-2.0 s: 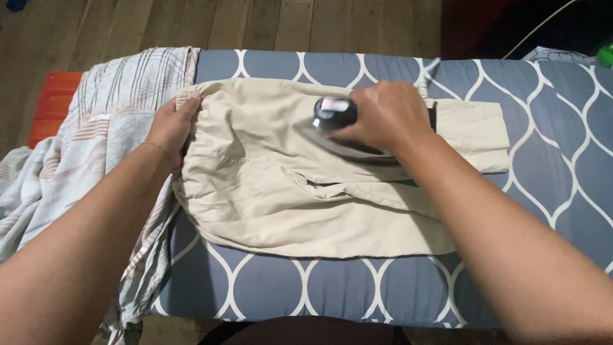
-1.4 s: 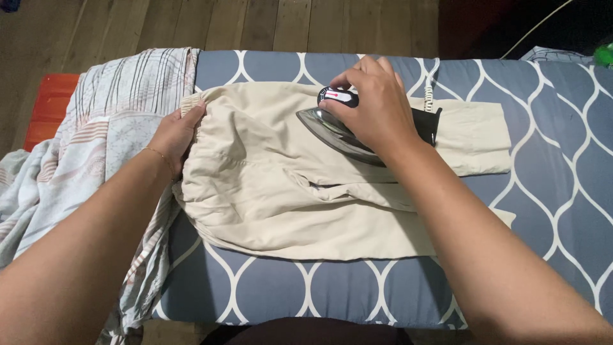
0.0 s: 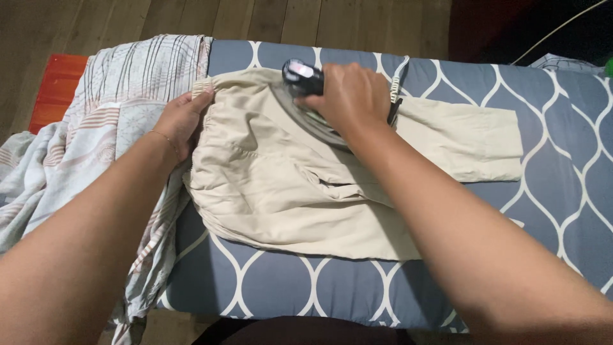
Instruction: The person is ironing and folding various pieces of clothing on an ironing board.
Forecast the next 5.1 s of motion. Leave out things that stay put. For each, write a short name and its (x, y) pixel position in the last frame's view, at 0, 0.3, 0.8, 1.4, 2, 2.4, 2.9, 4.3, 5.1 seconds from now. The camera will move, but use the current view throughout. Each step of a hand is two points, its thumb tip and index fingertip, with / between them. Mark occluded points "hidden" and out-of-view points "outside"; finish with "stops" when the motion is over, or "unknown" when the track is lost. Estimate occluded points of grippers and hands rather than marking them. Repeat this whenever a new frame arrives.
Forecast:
black and silver clothes iron: (328, 107) (339, 114) (404, 161) (321, 120) (318, 102) (328, 151) (353, 114) (293, 96) (340, 114)
left hand: (212, 90)/(220, 95) (208, 88)/(218, 93) (216, 108)/(218, 104) (202, 98)/(208, 97) (206, 101)/(212, 104) (206, 99)/(210, 101) (205, 102)/(209, 101) (202, 97)/(199, 104) (201, 98)/(199, 104)
right hand: (297, 105)/(330, 91) (318, 115)/(343, 95) (391, 170)/(407, 142) (293, 119)/(319, 97) (281, 92)/(318, 78) (296, 157)/(334, 142) (329, 114)/(364, 97) (271, 99)/(290, 79) (312, 118)/(340, 99)

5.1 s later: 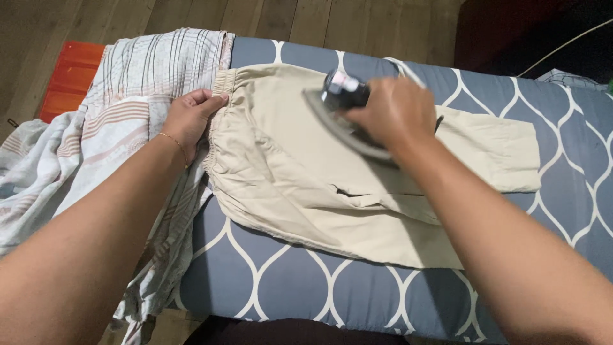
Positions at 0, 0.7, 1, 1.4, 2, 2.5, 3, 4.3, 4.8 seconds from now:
black and silver clothes iron: (364, 121) (356, 137) (359, 100) (344, 141) (354, 121) (358, 143) (358, 143) (365, 126) (393, 164)
beige trousers: (345, 171) (344, 174) (345, 170) (344, 177) (345, 169) (346, 178) (354, 187) (345, 175) (344, 174)
left hand: (226, 97)/(223, 102) (225, 97)/(224, 103) (227, 98)/(226, 104) (226, 97)/(226, 102) (228, 97)/(226, 102) (226, 98)/(229, 102) (224, 109)/(221, 113) (238, 109)/(234, 117) (239, 108)/(236, 112)
right hand: (339, 123)/(367, 106) (341, 145)/(361, 125) (337, 94)/(369, 76) (325, 150)/(348, 131) (331, 119)/(365, 101) (538, 113)/(546, 112) (530, 120)/(541, 130) (347, 127)/(371, 110) (385, 170)/(409, 162)

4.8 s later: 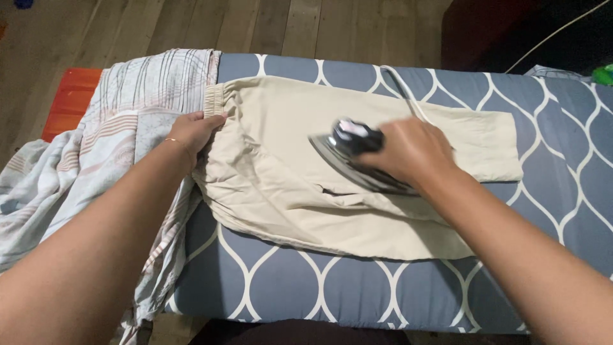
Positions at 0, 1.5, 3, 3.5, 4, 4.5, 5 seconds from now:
black and silver clothes iron: (374, 161) (415, 129) (302, 106) (394, 130) (400, 134) (370, 108) (344, 117)
beige trousers: (330, 174) (330, 171) (327, 162) (330, 163) stops
left hand: (225, 117)/(223, 121) (217, 107)/(219, 114) (211, 95)/(203, 104) stops
right hand: (363, 167)/(386, 157) (400, 133)/(423, 112) (283, 105)/(303, 81) (380, 134)/(406, 110) (387, 139)/(413, 118) (352, 113)/(376, 84) (330, 122)/(352, 98)

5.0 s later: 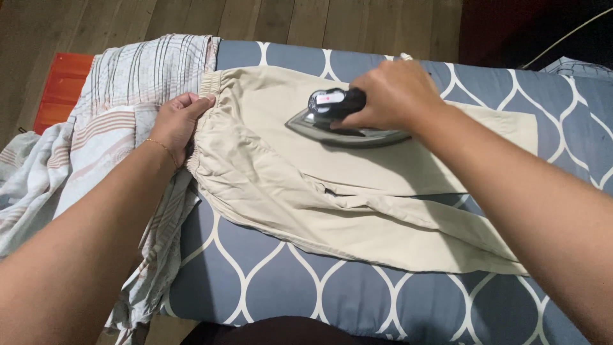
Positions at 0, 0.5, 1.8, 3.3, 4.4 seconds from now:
black and silver clothes iron: (354, 121) (332, 98) (360, 128) (503, 123) (357, 141)
left hand: (213, 98)/(206, 107) (213, 95)/(205, 105) (216, 97)/(207, 106) (227, 105)/(217, 109) (231, 118)/(226, 108)
right hand: (340, 128)/(365, 101) (315, 101)/(344, 77) (346, 137)/(376, 119) (477, 114)/(524, 107) (341, 145)/(365, 126)

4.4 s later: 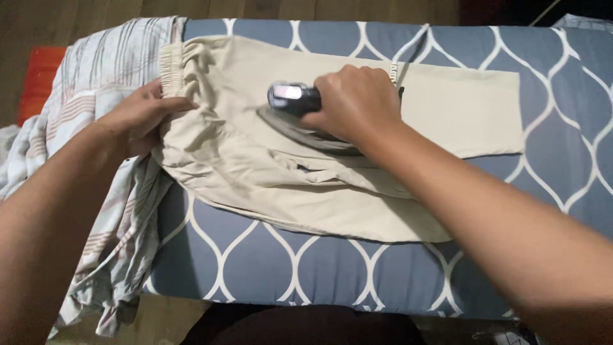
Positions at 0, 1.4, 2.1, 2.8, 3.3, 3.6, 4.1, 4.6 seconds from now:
black and silver clothes iron: (321, 121) (347, 137) (401, 119) (237, 89) (237, 78) (251, 56) (332, 89) (378, 69)
left hand: (196, 105)/(193, 95) (175, 101)/(171, 105) (186, 91)/(181, 93) (181, 72)/(175, 77) stops
right hand: (304, 126)/(328, 105) (348, 146)/(377, 123) (388, 123)/(419, 106) (250, 97)/(274, 70) (248, 85)/(274, 59) (259, 55)/(291, 40) (331, 95)/(371, 90) (369, 68)/(413, 63)

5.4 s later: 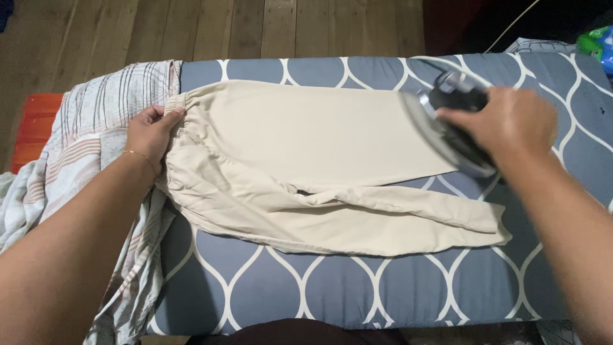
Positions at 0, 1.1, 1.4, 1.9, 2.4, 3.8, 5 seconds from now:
black and silver clothes iron: (460, 125) (591, 135) (591, 135) (591, 135) (591, 135) (591, 135) (452, 153)
beige trousers: (314, 171) (310, 160) (305, 168) (318, 174) outside (304, 135) (300, 135)
left hand: (181, 109)/(176, 115) (184, 128)/(195, 117) (163, 142)/(178, 136) (189, 92)/(200, 97) outside (170, 141)/(170, 145) (180, 98)/(189, 106)
right hand: (439, 120)/(485, 121) (361, 140)/(364, 64) (335, 157)/(334, 120) (442, 166)/(446, 172) (601, 37)/(607, 22) (522, 170)/(538, 165) (403, 146)/(439, 139)

